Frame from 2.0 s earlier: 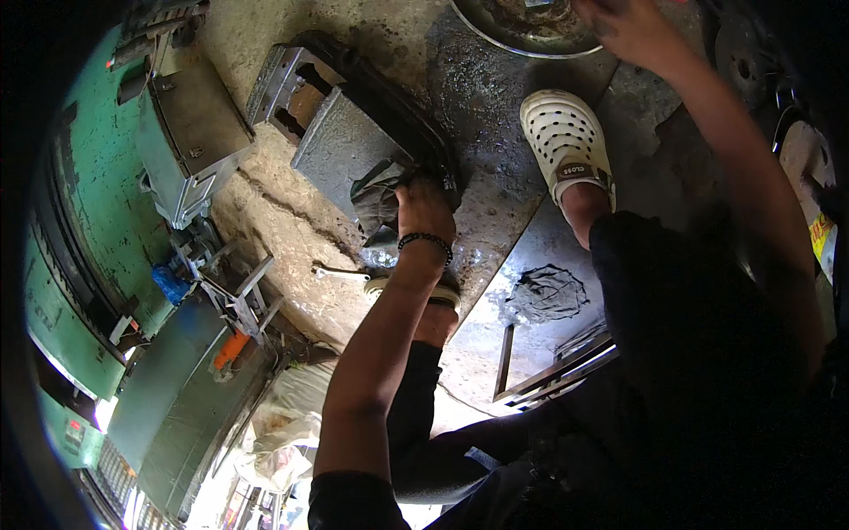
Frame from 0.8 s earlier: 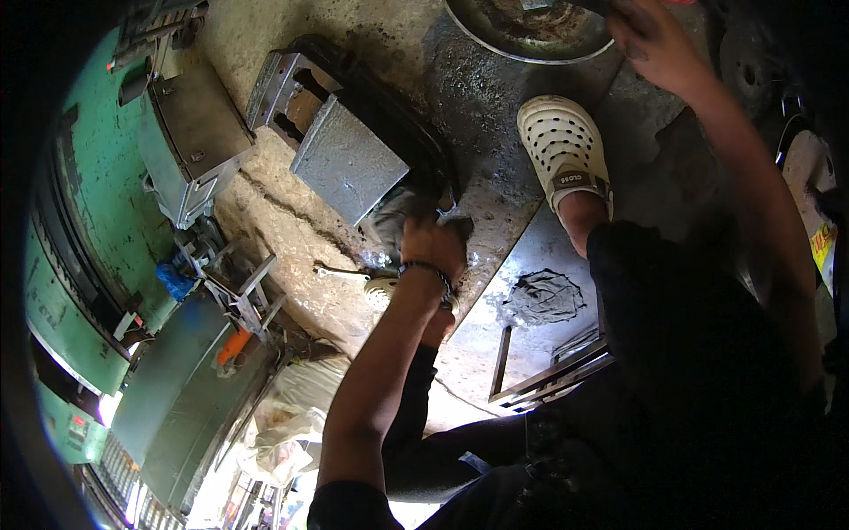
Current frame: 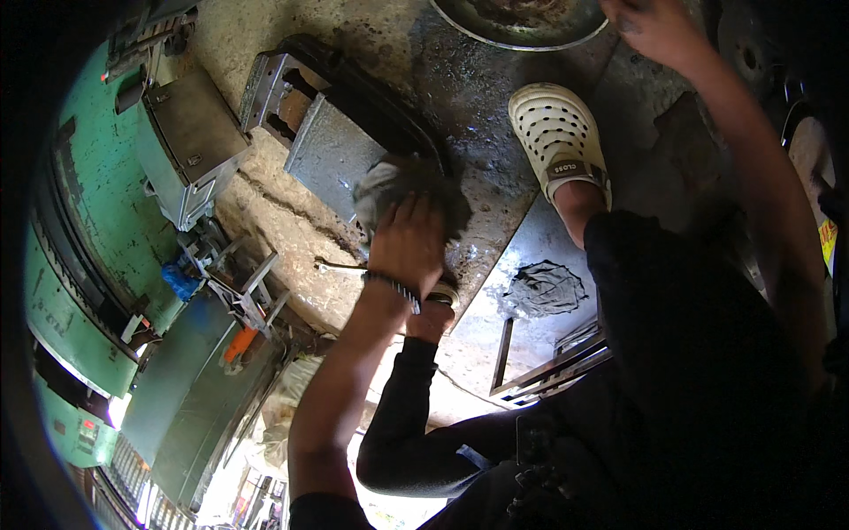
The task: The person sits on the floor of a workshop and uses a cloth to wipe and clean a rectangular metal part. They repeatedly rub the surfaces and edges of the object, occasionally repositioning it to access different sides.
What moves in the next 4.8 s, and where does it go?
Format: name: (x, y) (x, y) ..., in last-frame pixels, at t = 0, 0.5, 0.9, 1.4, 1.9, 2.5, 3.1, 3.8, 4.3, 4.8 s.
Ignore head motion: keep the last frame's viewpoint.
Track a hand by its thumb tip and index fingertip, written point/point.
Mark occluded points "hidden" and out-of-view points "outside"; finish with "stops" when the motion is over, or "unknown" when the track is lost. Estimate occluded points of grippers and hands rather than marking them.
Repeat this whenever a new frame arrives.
olive-grey rag with green trim: (405, 192) (448, 251) (502, 259) (478, 230) (480, 105) (465, 155) (492, 207) (514, 248) stops
dark grey rag: (545, 289) (545, 289) (545, 289) (545, 289) (545, 289) (545, 289) (545, 289) (539, 294) (488, 189) (439, 150)
left hand: (428, 236)/(428, 207) (476, 266)/(471, 252) (507, 266)/(498, 247) (478, 250)/(472, 226) (479, 155)/(493, 151) (320, 160)/(297, 170) (319, 157)/(301, 166) stops
right hand: (603, 1)/outside (614, 6)/outside (596, 16)/outside outside (494, 90)/(494, 85) (480, 154)/(484, 155) (523, 197)/(522, 186) (539, 294)/(534, 285) (523, 204)/(523, 187) (445, 182)/(433, 163)

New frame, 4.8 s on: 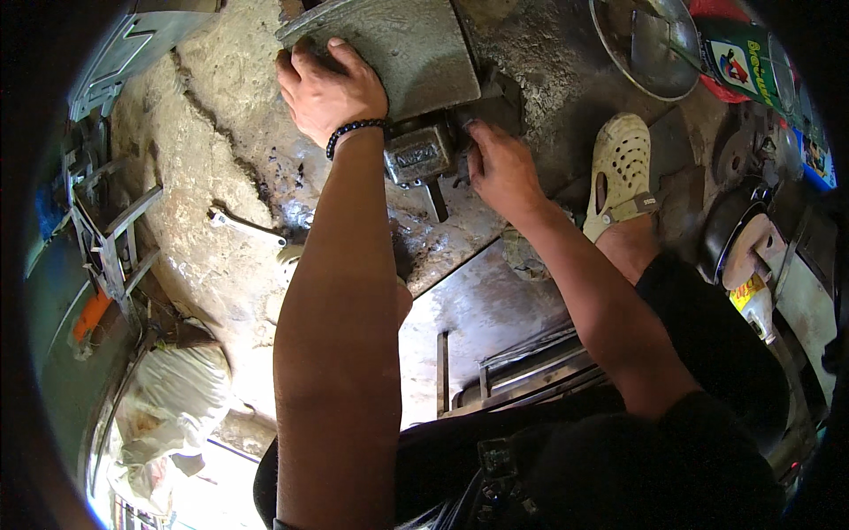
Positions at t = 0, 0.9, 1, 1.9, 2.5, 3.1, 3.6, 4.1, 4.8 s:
dark grey rag: (491, 111) (486, 113) (484, 124) (483, 120) (473, 123) (483, 158) (478, 130) (493, 177) (481, 166)
right hand: (468, 150)/(465, 122) (483, 171)/(468, 139) (487, 180)/(470, 144) (459, 165)/(450, 119) (464, 164)/(454, 116) (488, 208)/(469, 158) (459, 172)/(453, 117) (479, 193)/(483, 148) (480, 210)/(468, 158)

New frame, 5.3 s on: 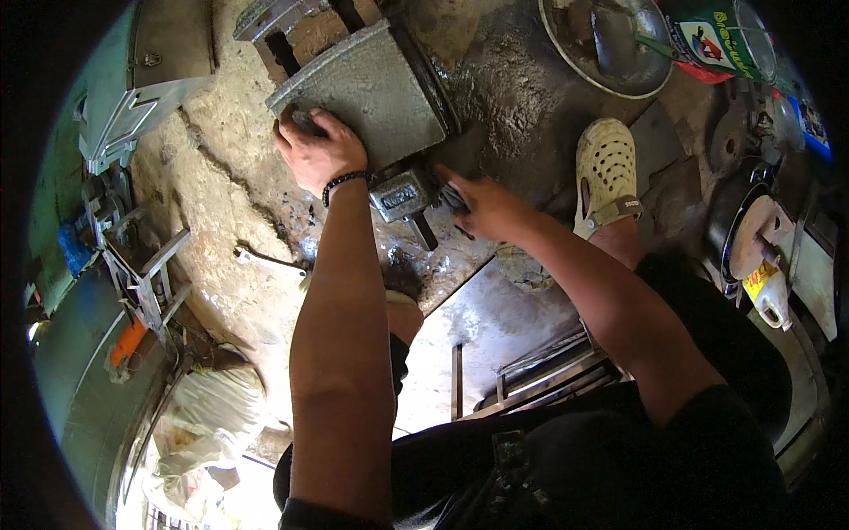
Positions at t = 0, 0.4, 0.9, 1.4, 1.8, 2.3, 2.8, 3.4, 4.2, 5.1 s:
olive-grey rag with green trim: (527, 270) (527, 270) (527, 270) (526, 259) (488, 219) (442, 163) (440, 173) (449, 186) (443, 175) (455, 158)
dark grey rag: (459, 172) (457, 162) (526, 136) (535, 90) stops
right hand: (456, 217)/(441, 168) (448, 215)/(437, 166) (537, 157)/(530, 112) (534, 249)/(529, 234) (516, 188)/(520, 176) (459, 187)/(448, 151) (461, 196)/(456, 176) (456, 212)/(447, 183) (448, 200)/(443, 172) (450, 200)/(443, 169)

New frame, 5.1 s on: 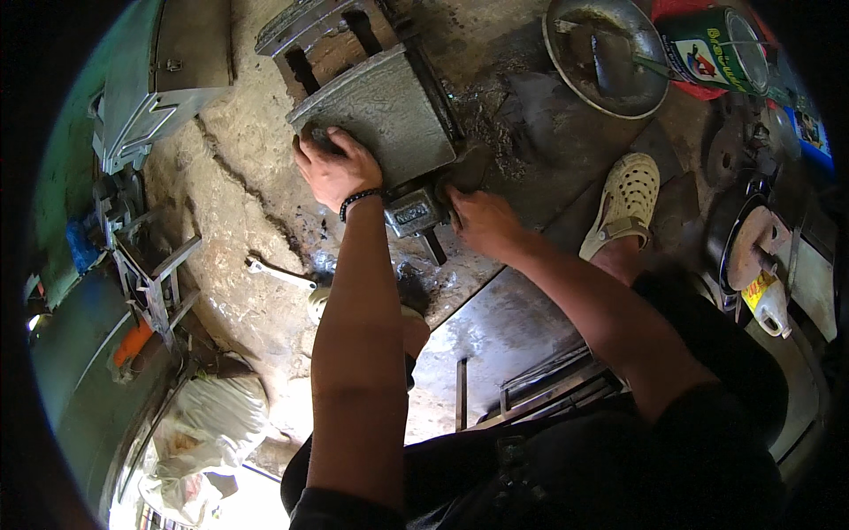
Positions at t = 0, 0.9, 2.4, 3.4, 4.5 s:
olive-grey rag with green trim: (464, 178) (506, 337) (323, 283) (323, 288) (325, 274)
left hand: (331, 128)/(308, 126) (303, 141)/(276, 146) (382, 228)/(380, 225) (384, 234)/(364, 219) (386, 232)/(369, 211)
right hand: (458, 218)/(452, 188) (510, 255)/(506, 231) (756, 349)/(753, 107) (770, 380)/(785, 103) (776, 405)/(797, 182)

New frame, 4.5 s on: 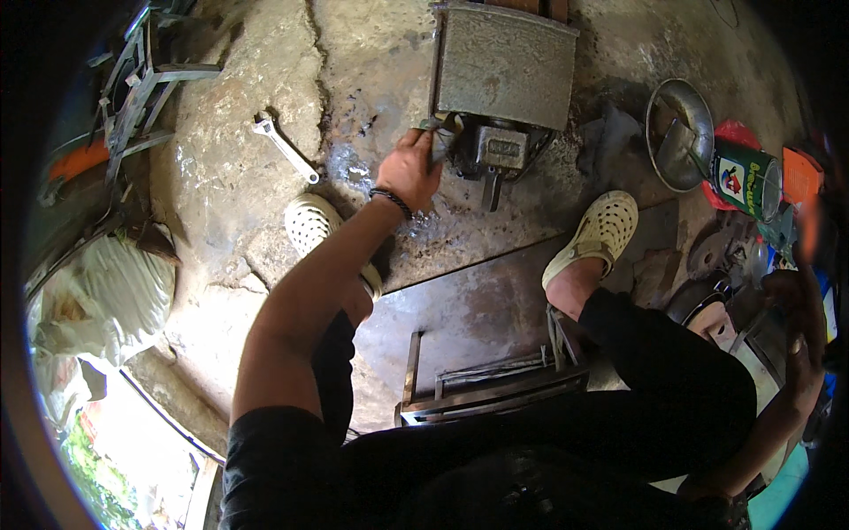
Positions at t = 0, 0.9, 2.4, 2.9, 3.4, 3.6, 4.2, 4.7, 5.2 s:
olive-grey rag with green trim: (440, 135) (449, 141) (445, 141) (433, 275) (485, 317) stops
dark grey rag: (609, 140) (609, 140) (609, 140) (609, 140) (609, 140) (611, 119) (516, 225) (381, 53) (442, 0)
left hand: (436, 160)/(431, 133) (434, 178)/(444, 144) (451, 170)/(465, 129) (408, 285)/(432, 273) (592, 208)/(575, 187) (628, 161)/(617, 120) (529, 200)/(525, 184) (387, 52)/(371, 41) (441, 8)/outside
right hand: (788, 348)/(793, 252) (794, 349)/(799, 269) (783, 360)/(793, 257) (790, 402)/(811, 298) (772, 440)/(795, 328) (755, 442)/(794, 333) (783, 392)/(804, 289) (761, 238)/(758, 176) (757, 189)/(742, 140)

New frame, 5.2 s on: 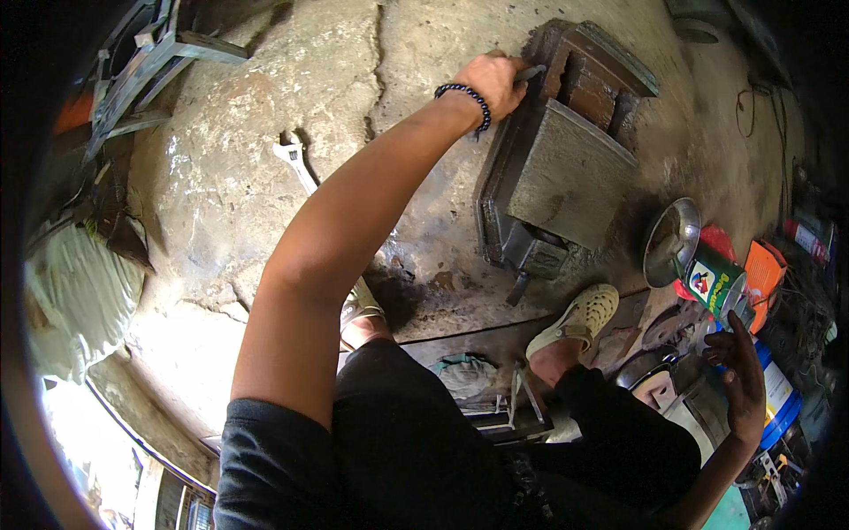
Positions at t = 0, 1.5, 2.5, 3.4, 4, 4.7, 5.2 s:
dark grey rag: (525, 74) (512, 75) (499, 75) (473, 224) (516, 123) (464, 160) (503, 103)
left hand: (523, 85)/(521, 63) (501, 100)/(510, 74) (498, 113)/(512, 101) (461, 247)/(483, 243) (525, 97)/(537, 96) (452, 157)/(475, 128) (493, 136)/(512, 121)
right hand: (726, 373)/(730, 314) (728, 401)/(736, 328) (730, 392)/(735, 331) (725, 378)/(728, 317) (720, 346)/(720, 302) (725, 367)/(724, 315) (723, 361)/(722, 311)

